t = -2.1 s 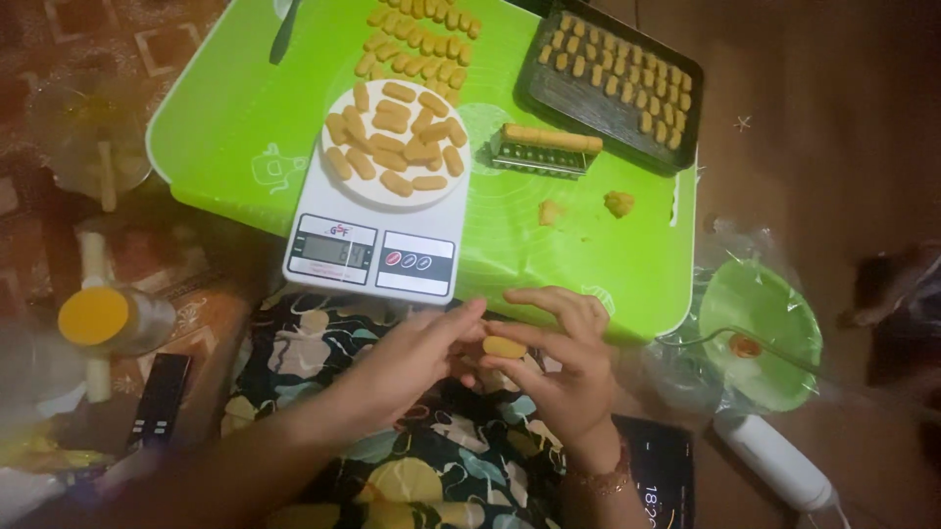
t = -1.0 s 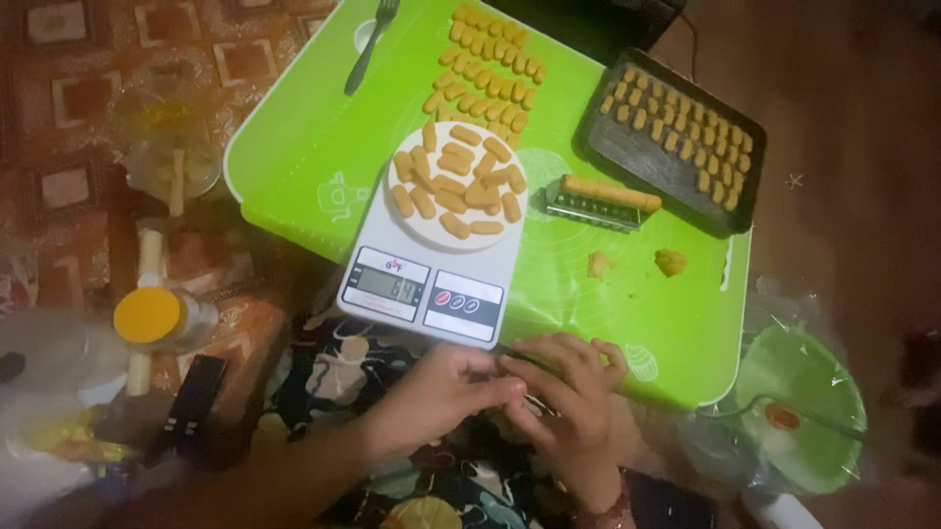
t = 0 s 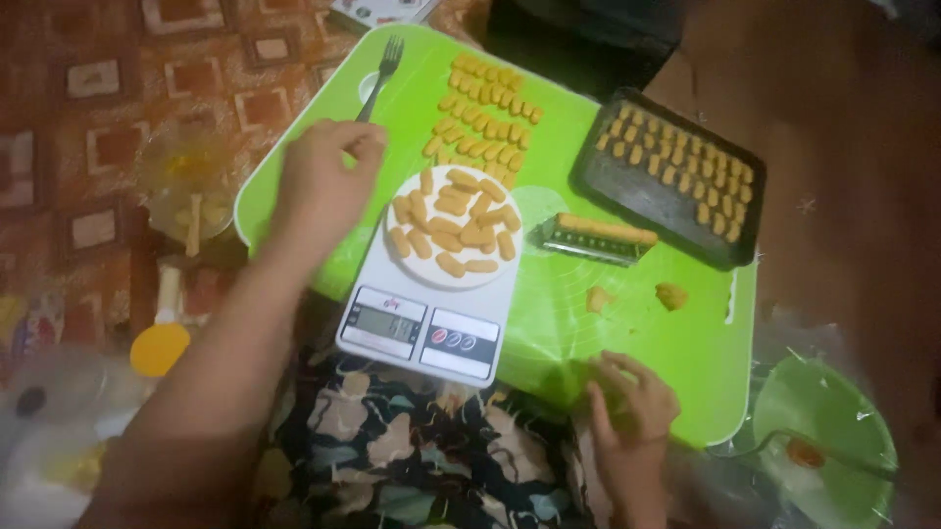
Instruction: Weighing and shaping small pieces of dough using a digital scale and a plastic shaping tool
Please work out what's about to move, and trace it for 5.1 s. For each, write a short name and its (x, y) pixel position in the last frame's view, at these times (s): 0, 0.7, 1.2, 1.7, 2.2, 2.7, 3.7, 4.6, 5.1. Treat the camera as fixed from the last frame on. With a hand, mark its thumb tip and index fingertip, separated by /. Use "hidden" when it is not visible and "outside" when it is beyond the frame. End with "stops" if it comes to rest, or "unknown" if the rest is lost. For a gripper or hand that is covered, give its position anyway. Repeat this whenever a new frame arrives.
flat dough scrap: (598, 300) (598, 300) (598, 300) (602, 295) (619, 324) (634, 407) (692, 434) (629, 322) hidden
left hand: (373, 140)/(382, 132) (249, 235)/(263, 227) (270, 248)/(282, 239) (269, 249)/(283, 238) (375, 279)/(391, 265) (611, 393)/(612, 389) (652, 409)/(647, 404) (606, 321)/(610, 307) (486, 318)/(505, 305)
right hand: (592, 383)/(594, 363) (685, 347)/(678, 347) (629, 314)/(619, 290) (608, 305)/(599, 285) (614, 320)/(612, 312) (618, 401)/(634, 381) (648, 431)/(686, 393) (662, 302)/(661, 278) (585, 314)/(618, 293)

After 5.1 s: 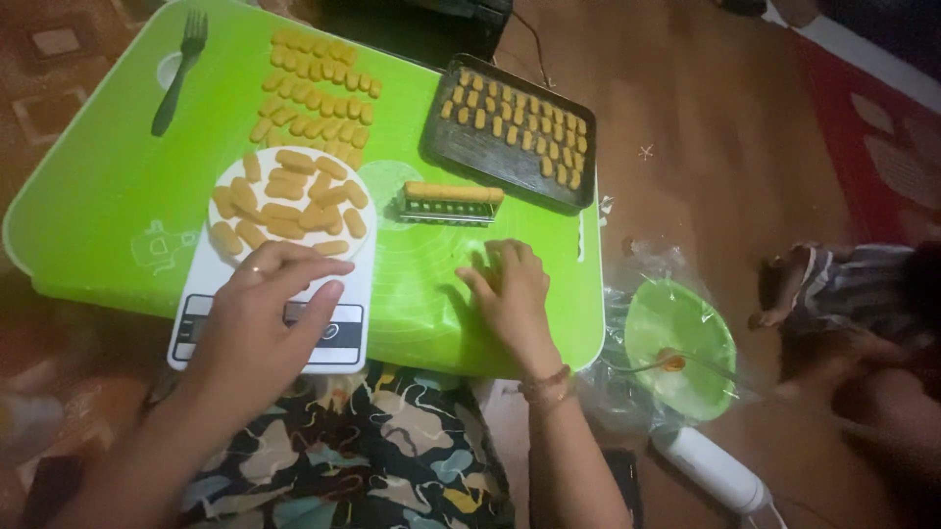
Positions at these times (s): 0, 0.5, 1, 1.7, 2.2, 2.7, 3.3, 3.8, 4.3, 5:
dough cutter with yellow handle: (450, 203) (450, 203) (450, 203) (450, 203) (450, 203) (450, 203) (450, 203) (450, 203) (450, 203) (461, 176)
left hand: (335, 289)/(353, 272) (321, 307)/(340, 290) (301, 309)/(322, 296) (277, 322)/(303, 307) (268, 320)/(296, 310) (262, 322)/(293, 309) (269, 321)/(299, 306) (286, 313)/(311, 302) (257, 317)/(281, 302) (449, 193)/(433, 178)
right hand: (456, 273)/(485, 248) (435, 212)/(505, 199) (536, 184)/(526, 185) (457, 255)/(467, 232) (443, 267)/(457, 225) (515, 253)/(524, 233) (489, 185)/(524, 159) (440, 204)/(494, 160) (492, 189)/(525, 166) (480, 199)/(527, 172)

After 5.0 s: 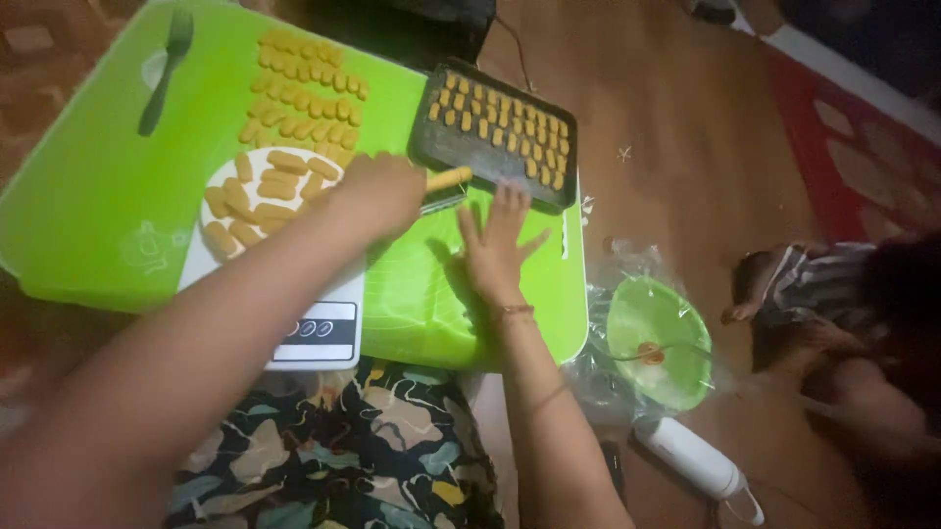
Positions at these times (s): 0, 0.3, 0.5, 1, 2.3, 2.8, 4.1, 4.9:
dough cutter with yellow handle: (441, 188) (493, 213) (502, 263) (489, 264) (488, 268) (527, 205) (446, 206) (446, 206)
left hand: (430, 205)/(414, 190) (442, 207)/(447, 217) (450, 253)/(463, 247) (441, 255)/(457, 253) (461, 253)/(461, 259) (490, 207)/(495, 202) (350, 355)/(376, 318) (263, 392)/(279, 357)
right hand: (461, 211)/(505, 184) (573, 259)/(592, 237) (547, 282)/(563, 247) (527, 275)/(530, 252) (523, 273)/(522, 259) (617, 295)/(616, 280) (498, 295)/(499, 297) (516, 290)/(509, 278)

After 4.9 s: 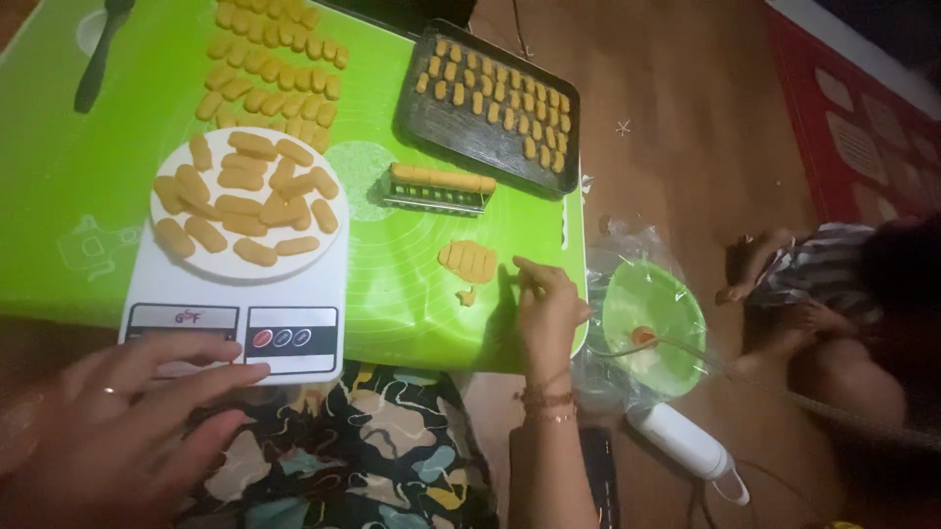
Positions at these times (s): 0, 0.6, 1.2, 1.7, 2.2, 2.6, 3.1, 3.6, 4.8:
small oblong dough piece: hidden (495, 265) (475, 299) (382, 386) (318, 280) (255, 178) (268, 184) stops
left hand: (237, 406)/(254, 367) (196, 412)/(223, 367) (316, 363)/(337, 320) (359, 404)/(366, 392) (242, 240)/(239, 235) (269, 180)/(261, 178) (16, 179)/(30, 177) outside (58, 186)/(69, 172)
right hand: (518, 277)/(510, 264) (484, 274)/(493, 264) (476, 301)/(473, 280) (385, 407)/(383, 363) (459, 337)/(460, 314) (455, 333)/(457, 306) (522, 315)/(524, 300) (527, 288)/(532, 277) (522, 259)/(485, 236)

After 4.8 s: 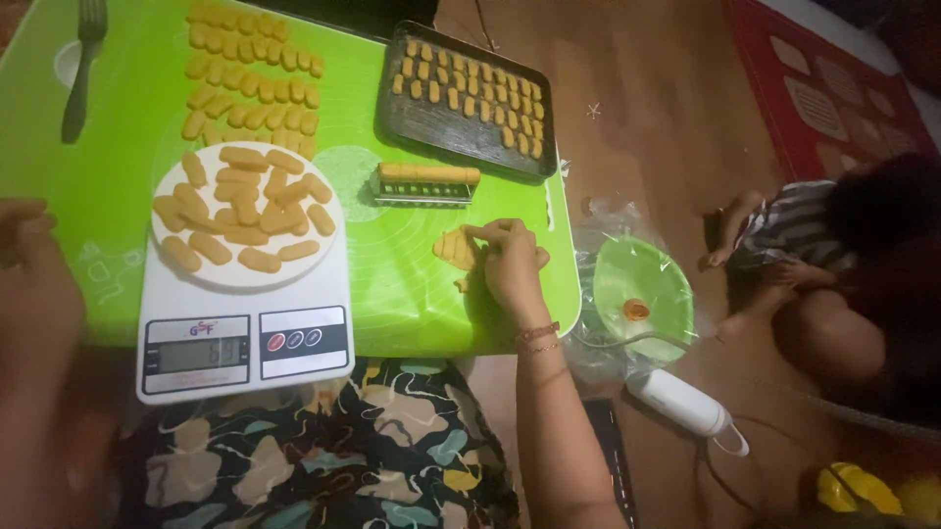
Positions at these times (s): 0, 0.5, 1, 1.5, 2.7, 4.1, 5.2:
left hand: (32, 228)/(42, 213) (32, 239)/(41, 222) (40, 246)/(50, 222) (39, 230)/(61, 231) unknown
right hand: (504, 252)/(466, 234) (488, 282)/(485, 272) (460, 290)/(448, 278) (491, 276)/(501, 278) (491, 287)/(494, 292) (473, 251)/(475, 243) (304, 151)/(300, 154)

